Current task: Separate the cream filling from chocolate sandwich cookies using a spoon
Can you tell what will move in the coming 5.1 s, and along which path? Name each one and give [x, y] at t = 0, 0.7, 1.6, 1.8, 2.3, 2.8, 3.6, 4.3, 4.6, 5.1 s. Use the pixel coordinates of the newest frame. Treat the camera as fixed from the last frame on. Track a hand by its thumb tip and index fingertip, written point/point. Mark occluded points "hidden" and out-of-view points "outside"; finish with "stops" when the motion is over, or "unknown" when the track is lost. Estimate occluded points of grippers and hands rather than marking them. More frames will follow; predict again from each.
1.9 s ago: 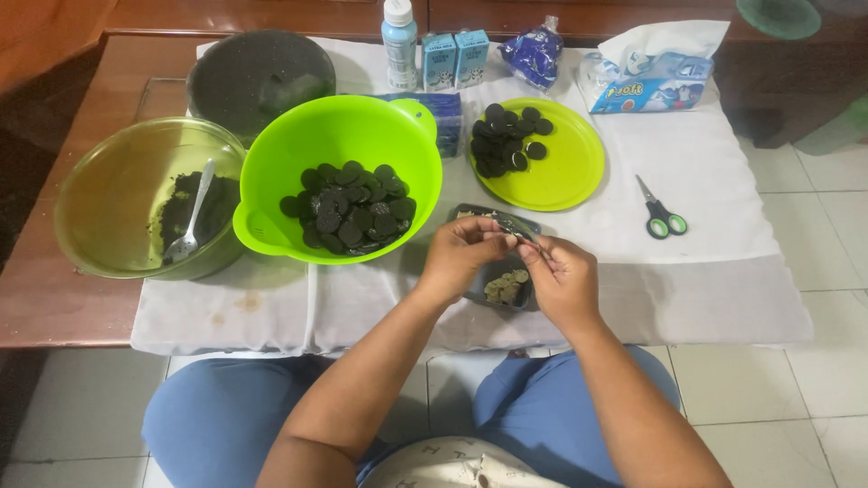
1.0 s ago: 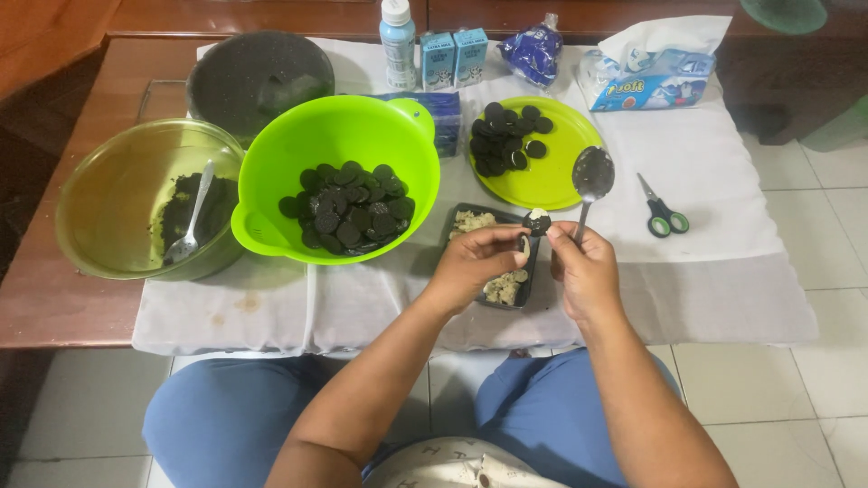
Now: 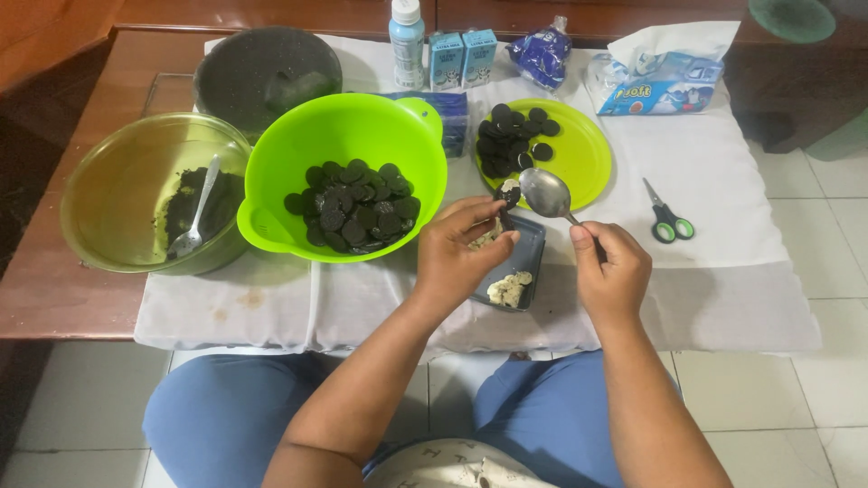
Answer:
metal spoon: [559, 207] [549, 217] [571, 206] [558, 210] [554, 213] [564, 209] [555, 218] [532, 238] [526, 237] [534, 241]
chocolate sandwich cookie: [509, 194] [511, 206] [506, 198] [504, 196] [504, 202] [500, 205] [456, 220] [497, 214] [491, 214] [509, 227]
left hand: [520, 238]/[501, 201] [528, 245]/[512, 210] [519, 243]/[501, 206] [517, 238]/[497, 202] [517, 244]/[503, 211] [509, 247]/[497, 214] [463, 242]/[451, 206] [512, 233]/[490, 199] [507, 234]/[485, 199] [519, 249]/[501, 211]
right hand: [576, 225]/[575, 232] [566, 230]/[566, 241] [586, 228]/[577, 237] [575, 230]/[566, 240] [574, 233]/[564, 243] [581, 229]/[568, 240] [571, 248]/[556, 249] [556, 269]/[549, 260] [553, 275]/[540, 269] [556, 273]/[541, 269]

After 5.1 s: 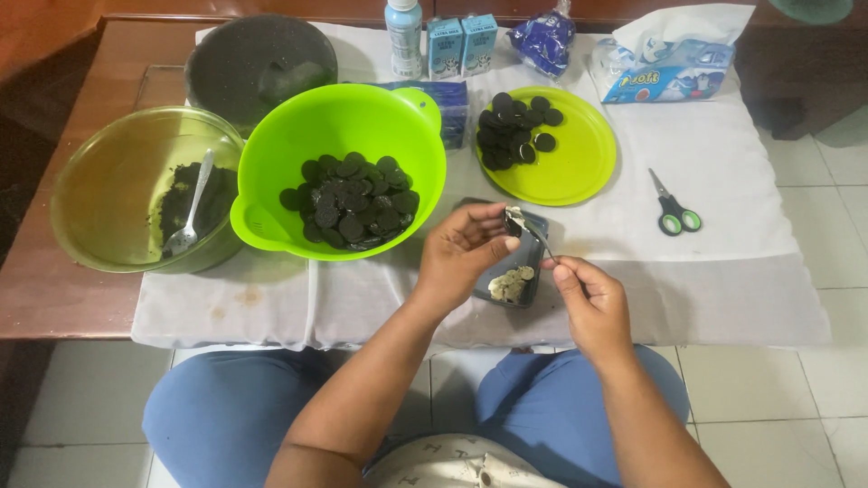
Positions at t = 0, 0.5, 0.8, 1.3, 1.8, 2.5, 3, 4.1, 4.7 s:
metal spoon: [537, 237] [537, 236] [537, 236] [577, 223] [617, 211] [608, 209] [599, 214] [586, 208] [582, 215]
chocolate sandwich cookie: [526, 152] [526, 152] [526, 152] [526, 152] hidden hidden [547, 211] [534, 248] [525, 260]
left hand: [522, 246]/[503, 206] [522, 247]/[505, 207] [522, 251]/[507, 212] [354, 209]/[323, 172] [534, 158]/[538, 152] [532, 152]/[536, 154] [552, 226]/[547, 198] [526, 263]/[525, 238] [415, 209]/[396, 177]
right hand: [559, 270]/[545, 265] [559, 270]/[544, 267] [559, 268]/[545, 266] [590, 258]/[572, 253] [626, 249]/[607, 241] [616, 246]/[598, 241] [579, 248]/[575, 237] [558, 244]/[555, 239] [569, 243]/[552, 245]

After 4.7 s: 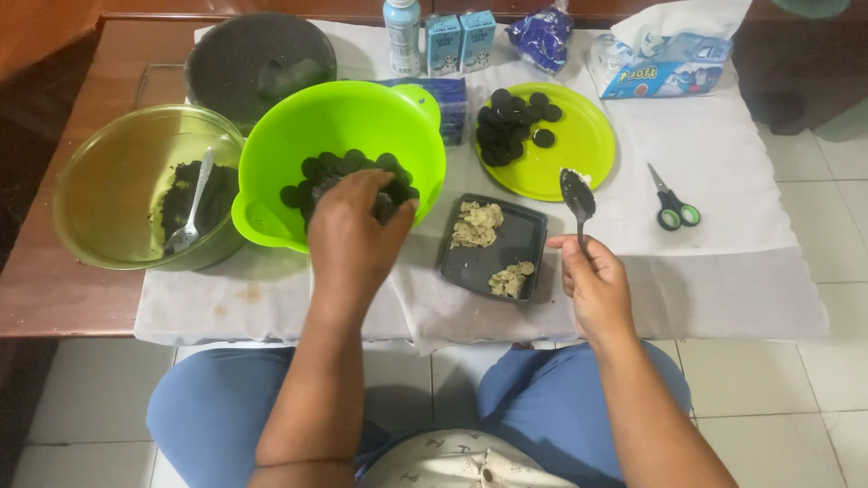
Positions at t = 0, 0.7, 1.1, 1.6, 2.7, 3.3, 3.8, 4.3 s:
metal spoon: [579, 213] [531, 224] [544, 220] [538, 223] [520, 231] [530, 230] stops
chocolate sandwich cookie: [522, 259] [510, 276] [512, 278] [498, 272] [496, 213] [508, 221] [499, 217] [506, 222]
left hand: [411, 209]/[392, 177] [510, 296]/[513, 256] [513, 301]/[517, 259] [495, 290]/[505, 257] [509, 239]/[484, 194] [522, 249]/[502, 206] [514, 242]/[491, 199] [517, 247]/[495, 205]
right hand: [566, 242]/[550, 243] [548, 256]/[530, 264] [556, 253]/[535, 263] [554, 256]/[532, 264] [543, 273]/[526, 277] [552, 266]/[530, 272] [546, 275]/[526, 282] [548, 272]/[530, 278]

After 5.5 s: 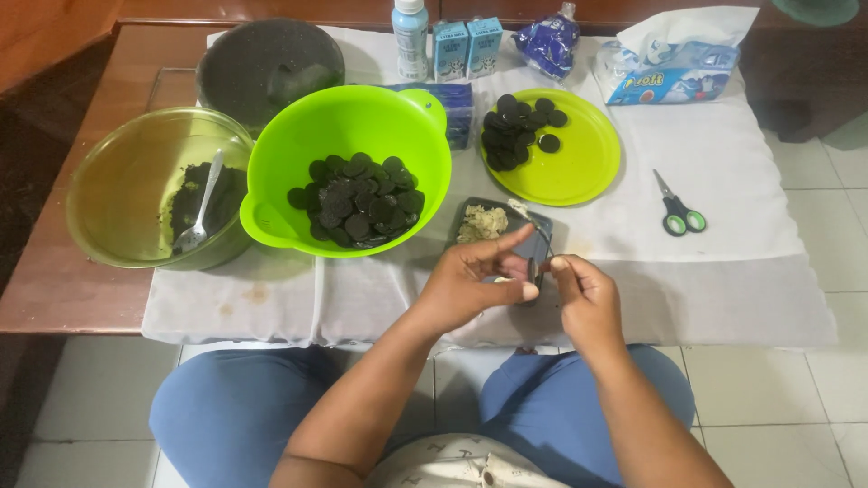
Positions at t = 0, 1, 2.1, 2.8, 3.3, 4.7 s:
metal spoon: [538, 229] [638, 216] [610, 213] [541, 217] [589, 200] [593, 209]
chocolate sandwich cookie: [549, 142] hidden [559, 213] [528, 245] [555, 240] [552, 255]
dark cookie half: hidden hidden hidden hidden [518, 232] [372, 176]
left hand: [532, 299]/[527, 230] [567, 173]/[569, 154] [554, 204]/[552, 201] [524, 241]/[519, 231] [512, 232]/[518, 217] [377, 184]/[362, 159]
right hand: [557, 261]/[540, 270] [637, 246]/[609, 250] [591, 248]/[586, 238] [532, 250]/[532, 246] [572, 240]/[566, 238] [565, 251]/[563, 252]

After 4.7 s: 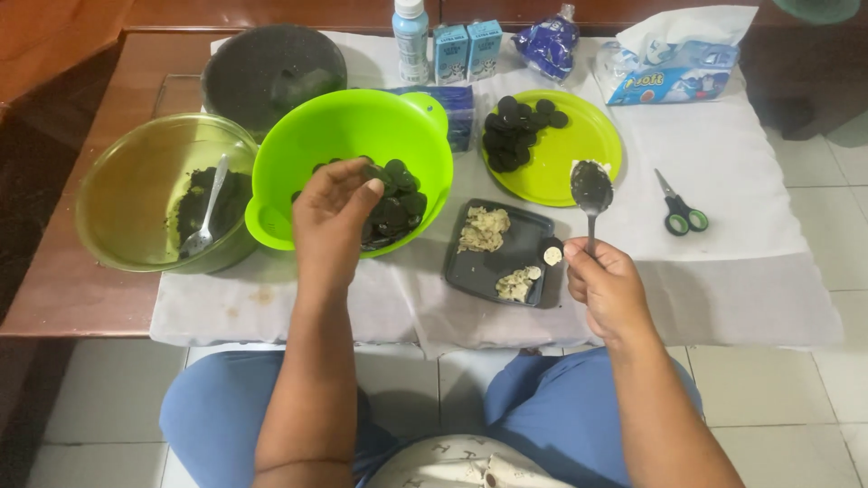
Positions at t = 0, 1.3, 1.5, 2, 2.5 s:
metal spoon: [591, 206] [540, 221] [549, 221] [546, 220] [568, 215]
chocolate sandwich cookie: [551, 252] [535, 266] [538, 261] [540, 267] [543, 256]
dark cookie half: [372, 176] [524, 245] [535, 258] [536, 263] [471, 242]
left hand: [377, 184]/[362, 160] [526, 264]/[517, 230] [535, 276]/[530, 240] [537, 285]/[533, 247] [450, 244]/[481, 227]
right hand: [564, 248]/[562, 249] [551, 264]/[545, 269] [556, 258]/[551, 262] stops

